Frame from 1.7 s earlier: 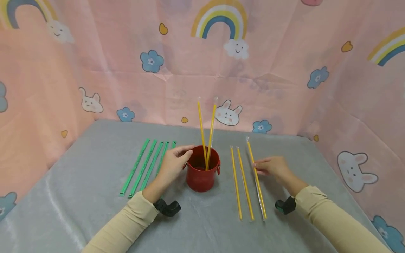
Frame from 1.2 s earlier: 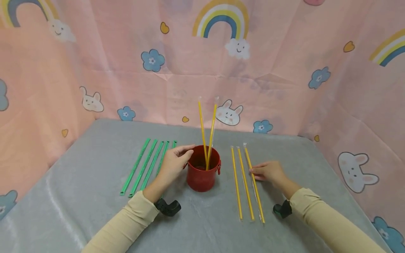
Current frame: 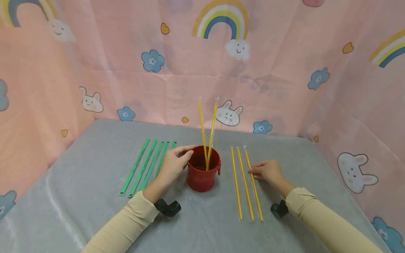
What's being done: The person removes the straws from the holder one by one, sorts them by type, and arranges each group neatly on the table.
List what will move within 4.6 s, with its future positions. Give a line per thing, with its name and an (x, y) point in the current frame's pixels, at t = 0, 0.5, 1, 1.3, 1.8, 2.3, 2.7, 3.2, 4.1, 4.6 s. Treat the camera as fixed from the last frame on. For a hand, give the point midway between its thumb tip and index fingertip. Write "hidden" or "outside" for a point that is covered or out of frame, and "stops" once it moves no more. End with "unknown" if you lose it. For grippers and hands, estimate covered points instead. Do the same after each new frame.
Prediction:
yellow wrapped straw: (211, 138) (211, 138) (211, 138) (211, 138) (211, 138) (212, 138) (212, 138) (214, 136) (219, 135) (226, 131)
right hand: (256, 169) (253, 143) (240, 133) (231, 132) (222, 134) (217, 136) (217, 136) (220, 133) (225, 130) (232, 126)

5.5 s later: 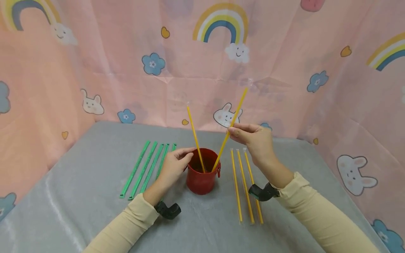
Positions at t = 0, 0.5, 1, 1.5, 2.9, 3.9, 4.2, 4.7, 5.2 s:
yellow wrapped straw: (230, 130) (233, 129) (238, 126) (259, 115) (275, 162) (267, 179) (265, 183) (263, 186) (262, 186)
right hand: (235, 127) (240, 124) (246, 121) (263, 111) (276, 148) (267, 166) (265, 170) (263, 172) (261, 173)

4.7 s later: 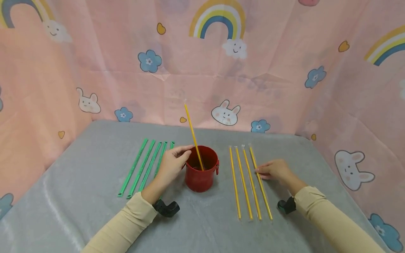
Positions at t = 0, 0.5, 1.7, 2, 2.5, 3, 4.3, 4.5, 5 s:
right hand: (261, 169) (260, 170) (262, 158) (253, 148) (232, 139) (213, 135) (200, 136) stops

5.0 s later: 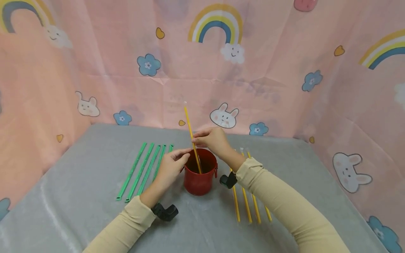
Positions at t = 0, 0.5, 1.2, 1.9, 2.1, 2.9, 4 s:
yellow wrapped straw: (193, 140) (196, 137) (213, 118) (238, 102) (245, 99) (262, 136) (274, 175)
right hand: (198, 138) (200, 132) (219, 112) (243, 97) (251, 95) (268, 125) (275, 160)

